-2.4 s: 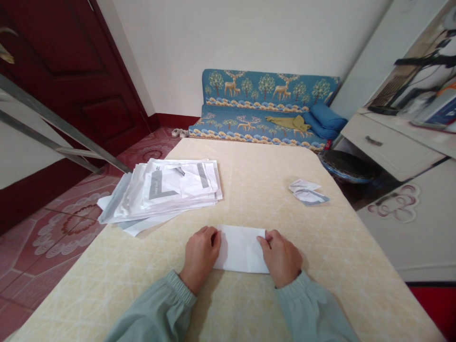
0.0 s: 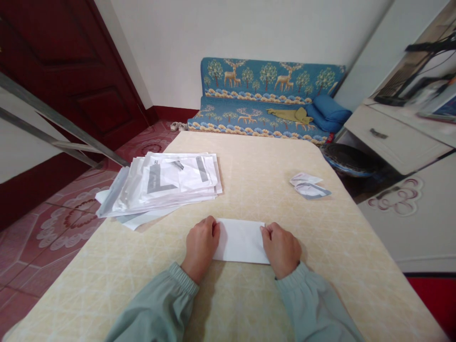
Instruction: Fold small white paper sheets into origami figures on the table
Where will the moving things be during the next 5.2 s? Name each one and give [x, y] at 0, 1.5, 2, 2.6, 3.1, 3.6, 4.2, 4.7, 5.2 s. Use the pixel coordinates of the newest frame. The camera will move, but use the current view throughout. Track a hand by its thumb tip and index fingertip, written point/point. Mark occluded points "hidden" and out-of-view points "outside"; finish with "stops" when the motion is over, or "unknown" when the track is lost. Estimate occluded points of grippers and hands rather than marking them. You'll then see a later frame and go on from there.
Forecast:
left hand: [217, 224]/[215, 231] [245, 241]/[243, 229] [252, 246]/[243, 229] [237, 231]/[241, 228] [252, 246]/[257, 226] [211, 231]/[216, 213] [229, 254]/[237, 230] [233, 248]/[237, 225] [219, 233]/[215, 237]
right hand: [265, 228]/[268, 236] [265, 228]/[268, 232] [251, 228]/[256, 219] [225, 249]/[240, 220] [259, 249]/[256, 226] [256, 249]/[255, 225] [210, 250]/[220, 220] [269, 241]/[270, 220] [275, 244]/[272, 229]

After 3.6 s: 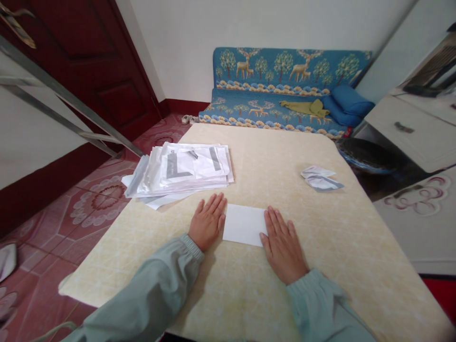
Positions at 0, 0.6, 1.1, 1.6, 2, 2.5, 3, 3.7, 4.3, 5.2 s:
folded white paper sheet: [248, 225] [254, 227] [253, 226] [251, 226] [249, 242] [252, 241] [253, 224] stops
left hand: [223, 215]/[228, 200] [240, 236]/[247, 216] [244, 231]/[247, 211] [230, 218]/[226, 220] [235, 240]/[231, 253] [241, 247]/[256, 242] [242, 227]/[236, 229] [237, 221]/[234, 227] [235, 218]/[233, 225] [235, 218]/[232, 225]
right hand: [265, 234]/[264, 212] [223, 230]/[232, 206] [277, 228]/[279, 209] [283, 230]/[281, 217] [265, 250]/[252, 237] [259, 255]/[253, 242] [264, 224]/[264, 224] [266, 221]/[267, 224] [269, 220]/[269, 225] [271, 219]/[270, 226]

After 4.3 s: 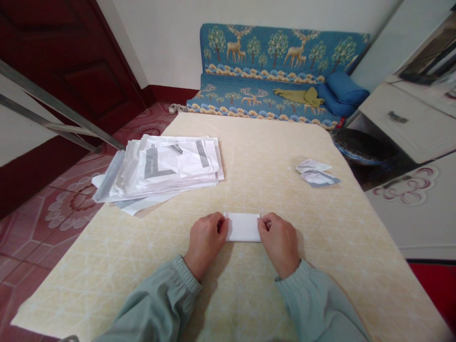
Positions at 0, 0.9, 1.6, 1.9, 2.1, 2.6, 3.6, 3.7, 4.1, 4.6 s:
folded white paper sheet: [242, 227] [242, 227] [242, 226] [243, 227] [244, 227] [246, 227] [251, 226] [253, 226] [255, 227] [245, 229]
left hand: [226, 221]/[224, 228] [225, 220]/[222, 228] [223, 221]/[222, 220] [229, 222]/[233, 221] [234, 224]/[239, 224] [242, 230]/[240, 222] [241, 223]/[246, 208] [242, 225]/[248, 209] [239, 233]/[245, 216] [233, 234]/[241, 222]
right hand: [262, 220]/[262, 226] [264, 219]/[263, 226] [263, 220]/[263, 224] [263, 220]/[263, 223] [262, 219]/[262, 224] [264, 219]/[264, 220] [221, 226]/[232, 197] [222, 226]/[234, 197] [219, 233]/[232, 202] [260, 240]/[255, 216]

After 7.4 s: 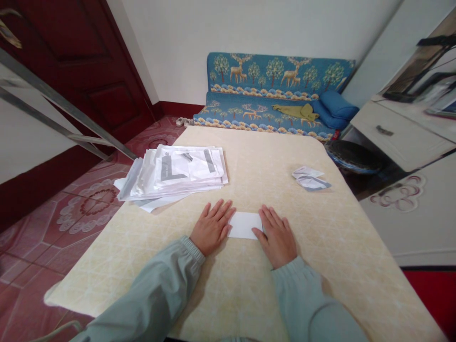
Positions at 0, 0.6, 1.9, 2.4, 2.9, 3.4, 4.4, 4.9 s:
folded white paper sheet: [245, 225] [244, 224] [248, 204] [252, 205] [257, 205] [252, 212] [241, 208] [251, 206]
left hand: [230, 225]/[237, 209] [229, 219]/[225, 198] [249, 214]/[244, 227] [251, 215]/[245, 229] [223, 200]/[230, 207] [234, 208]/[243, 207] [236, 208]/[232, 201] [234, 208]/[226, 198]
right hand: [253, 227]/[256, 211] [253, 219]/[257, 220] [261, 208]/[261, 221] [259, 210]/[258, 220] [259, 214]/[261, 218] [254, 218]/[255, 210] [258, 214]/[265, 195] [270, 208]/[282, 194]

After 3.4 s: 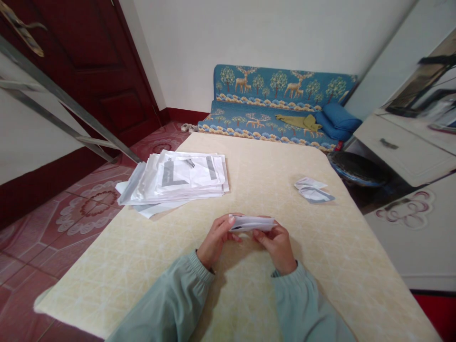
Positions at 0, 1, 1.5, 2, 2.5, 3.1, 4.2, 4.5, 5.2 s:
folded white paper sheet: [252, 223] [242, 218] [252, 217] [261, 240] [256, 225] [251, 225] [250, 230] stops
left hand: [234, 218]/[244, 218] [236, 218]/[232, 211] [233, 219]/[226, 207] [242, 228]/[239, 205] [245, 229]/[242, 234] [242, 223]/[234, 210] [241, 234]/[244, 225] [242, 237]/[245, 228] [250, 243]/[249, 227]
right hand: [254, 230]/[256, 221] [258, 226]/[266, 206] [271, 220]/[284, 205] [270, 224]/[270, 209] [276, 220]/[266, 208] [263, 222]/[267, 207] [259, 222]/[259, 214] [248, 230]/[250, 229] [258, 240]/[263, 244]

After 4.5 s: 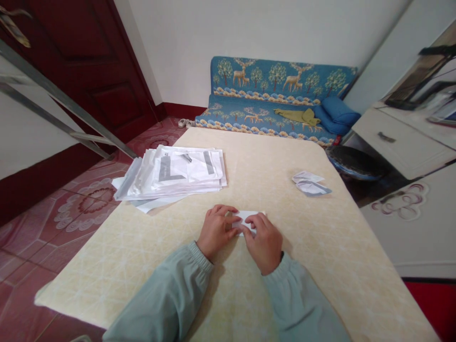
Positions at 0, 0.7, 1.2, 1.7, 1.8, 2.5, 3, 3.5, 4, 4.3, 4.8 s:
folded white paper sheet: [247, 222] [248, 223] [249, 224] [251, 221] [252, 219] [252, 228] [252, 229] [252, 229] [245, 223] [246, 209] [243, 238]
left hand: [240, 230]/[243, 221] [248, 235]/[246, 220] [232, 230]/[243, 222] [234, 224]/[238, 205] [233, 221]/[236, 201] [235, 216]/[233, 199] [235, 226]/[225, 234] [234, 223]/[234, 224] [228, 208]/[225, 209] [237, 217]/[236, 207] [239, 227]/[239, 230]
right hand: [245, 223]/[248, 222] [256, 233]/[260, 237] [266, 233]/[270, 234] [263, 225]/[265, 214] [266, 221]/[271, 208] [271, 218]/[276, 233] [267, 218]/[265, 215] [272, 218]/[272, 220] [265, 220]/[268, 216] [263, 216]/[268, 217] [258, 221]/[263, 209]

